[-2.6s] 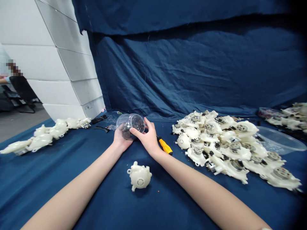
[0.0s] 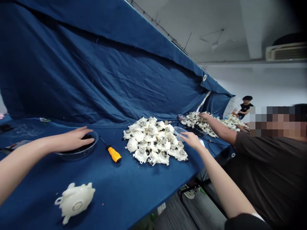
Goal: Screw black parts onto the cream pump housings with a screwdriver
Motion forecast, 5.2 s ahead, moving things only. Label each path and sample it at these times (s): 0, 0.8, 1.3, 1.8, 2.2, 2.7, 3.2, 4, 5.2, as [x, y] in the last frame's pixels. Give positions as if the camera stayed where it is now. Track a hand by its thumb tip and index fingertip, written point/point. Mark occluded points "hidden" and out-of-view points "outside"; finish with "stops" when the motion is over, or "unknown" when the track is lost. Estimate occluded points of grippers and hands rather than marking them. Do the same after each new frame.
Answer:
clear plastic screw bowl: [180, 133] [187, 137] [191, 136] [191, 134] [146, 152] [143, 152] [141, 165] [133, 174] [136, 164]
clear plastic screw bowl: [180, 134] [187, 139] [190, 138] [188, 136] [144, 154] [142, 154] [140, 168] [134, 176] [134, 184]
right hand: [180, 133]/[182, 133] [186, 141]/[188, 140] [190, 141]/[192, 142] [192, 149]/[188, 148] [154, 173]/[146, 177] [154, 180]/[144, 145] [141, 193]/[133, 187] [147, 186]/[146, 187] [155, 177]/[144, 172]

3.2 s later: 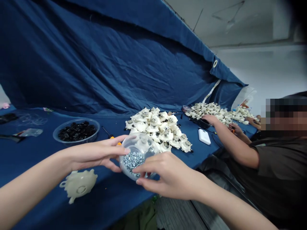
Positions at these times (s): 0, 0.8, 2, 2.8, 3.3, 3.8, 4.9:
clear plastic screw bowl: [138, 155] [134, 161] [134, 148] [149, 141] [149, 143] [145, 149] [151, 142]
clear plastic screw bowl: [138, 158] [133, 164] [132, 172] [133, 169] [135, 166] stops
left hand: [129, 149]/[135, 136] [123, 176]/[131, 138] [128, 166]/[133, 131] [128, 172]/[132, 125] [129, 173]/[132, 138] [129, 175]/[130, 136] [129, 160]/[130, 150]
right hand: [139, 181]/[132, 175] [146, 174]/[145, 175] [154, 167]/[142, 161] [158, 151]/[161, 130] [153, 160]/[163, 131] [148, 169]/[159, 134] [157, 156]/[165, 133]

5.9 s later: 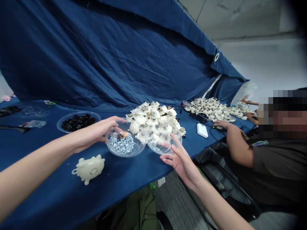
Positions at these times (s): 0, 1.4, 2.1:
clear plastic screw bowl: [164, 138] [133, 158] [134, 159]
clear plastic screw bowl: [125, 139] [132, 132] [133, 133]
left hand: [123, 121]/[128, 122] [126, 128]/[137, 118] [127, 133]/[141, 122]
right hand: [170, 145]/[172, 134] [148, 155]/[142, 150] [148, 155]/[143, 150]

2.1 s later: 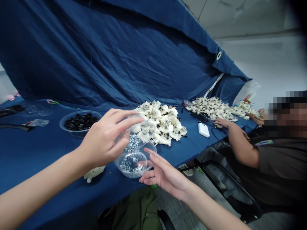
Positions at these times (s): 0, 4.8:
clear plastic screw bowl: [136, 158] [122, 155]
clear plastic screw bowl: [135, 132] [188, 124]
right hand: [150, 154]/[144, 149] [116, 156]/[93, 144]

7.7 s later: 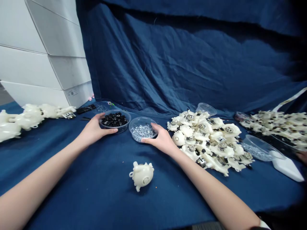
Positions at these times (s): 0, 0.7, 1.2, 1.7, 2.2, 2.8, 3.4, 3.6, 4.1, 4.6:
clear plastic bowl of black parts: [115, 121] [120, 126] [125, 126] stops
clear plastic screw bowl: [143, 130] [149, 124] stops
cream pump housing: [142, 175] [142, 175] [142, 175] [144, 157] [145, 161] [148, 155] [146, 151] stops
small black plastic part: hidden hidden hidden hidden [117, 121] [126, 120] [142, 139] [145, 142] [150, 145] [153, 141]
left hand: [119, 129]/[107, 113] [115, 121]/[115, 117] [120, 127]/[114, 126] unknown
right hand: [142, 137]/[151, 121] [157, 134]/[161, 118] [148, 165]/[142, 154] [149, 164]/[143, 160] [148, 170]/[142, 147] [148, 163]/[143, 143] [148, 157]/[146, 137] [149, 153]/[147, 143] [150, 147]/[148, 146] [154, 143]/[152, 139]

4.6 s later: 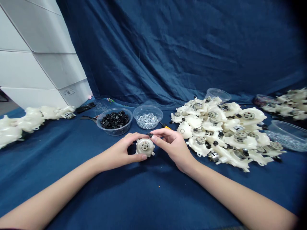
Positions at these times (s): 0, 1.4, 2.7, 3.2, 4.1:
cream pump housing: [145, 147] [135, 143] stops
small black plastic part: [150, 135] [155, 131] [149, 139] [149, 140] [155, 142]
left hand: [147, 158]/[149, 138] [142, 153]/[141, 131] stops
right hand: [151, 138]/[150, 134] [157, 130]/[151, 129] [151, 139]/[146, 136] [150, 141]/[146, 137] [147, 149]/[152, 142]

